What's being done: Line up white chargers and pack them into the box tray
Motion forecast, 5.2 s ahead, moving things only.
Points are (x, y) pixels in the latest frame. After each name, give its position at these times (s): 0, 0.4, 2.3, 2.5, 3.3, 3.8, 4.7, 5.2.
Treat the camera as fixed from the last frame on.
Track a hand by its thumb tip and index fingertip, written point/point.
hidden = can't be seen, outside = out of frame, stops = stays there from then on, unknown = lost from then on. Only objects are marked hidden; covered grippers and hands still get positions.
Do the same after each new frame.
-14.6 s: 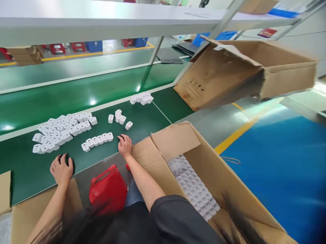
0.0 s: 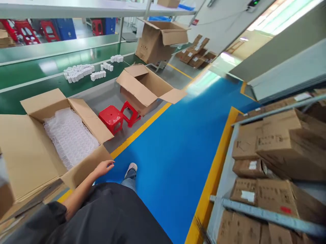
row of four white chargers: (96, 76) (96, 76) (96, 76) (96, 76) (103, 75) (102, 74) stops
red plastic stool: (111, 118) (111, 118) hidden (104, 106) (106, 109) stops
left hand: (114, 165)/(115, 163) (122, 143)/(119, 143) (95, 88)/(93, 86) (99, 82)/(94, 79) (104, 78)/(102, 76) (104, 79)/(102, 74) (106, 78)/(103, 74) (105, 76)/(102, 76)

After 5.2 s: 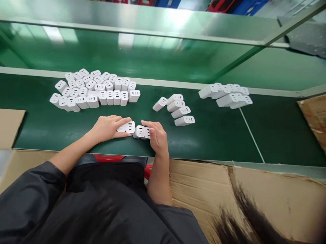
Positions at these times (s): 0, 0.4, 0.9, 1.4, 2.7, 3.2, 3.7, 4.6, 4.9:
row of four white chargers: (121, 127) (56, 146) outside outside outside outside stops
pair of white chargers: (143, 132) (96, 151) hidden hidden hidden hidden (133, 131) (107, 132) (15, 167)
left hand: (129, 132)/(127, 120) (19, 133)/(61, 134) outside outside outside unknown
right hand: (152, 128)/(142, 123) (61, 160)/(36, 140) outside outside outside outside (125, 127)/(130, 116) (116, 142)/(115, 136) (26, 158)/(27, 163)

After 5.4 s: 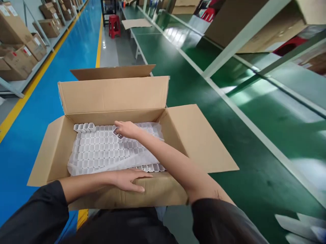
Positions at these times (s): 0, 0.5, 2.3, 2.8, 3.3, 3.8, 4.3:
pair of white chargers: (119, 132) (98, 126) hidden hidden hidden hidden hidden
right hand: (120, 132)/(119, 134) (100, 127)/(99, 129) unknown

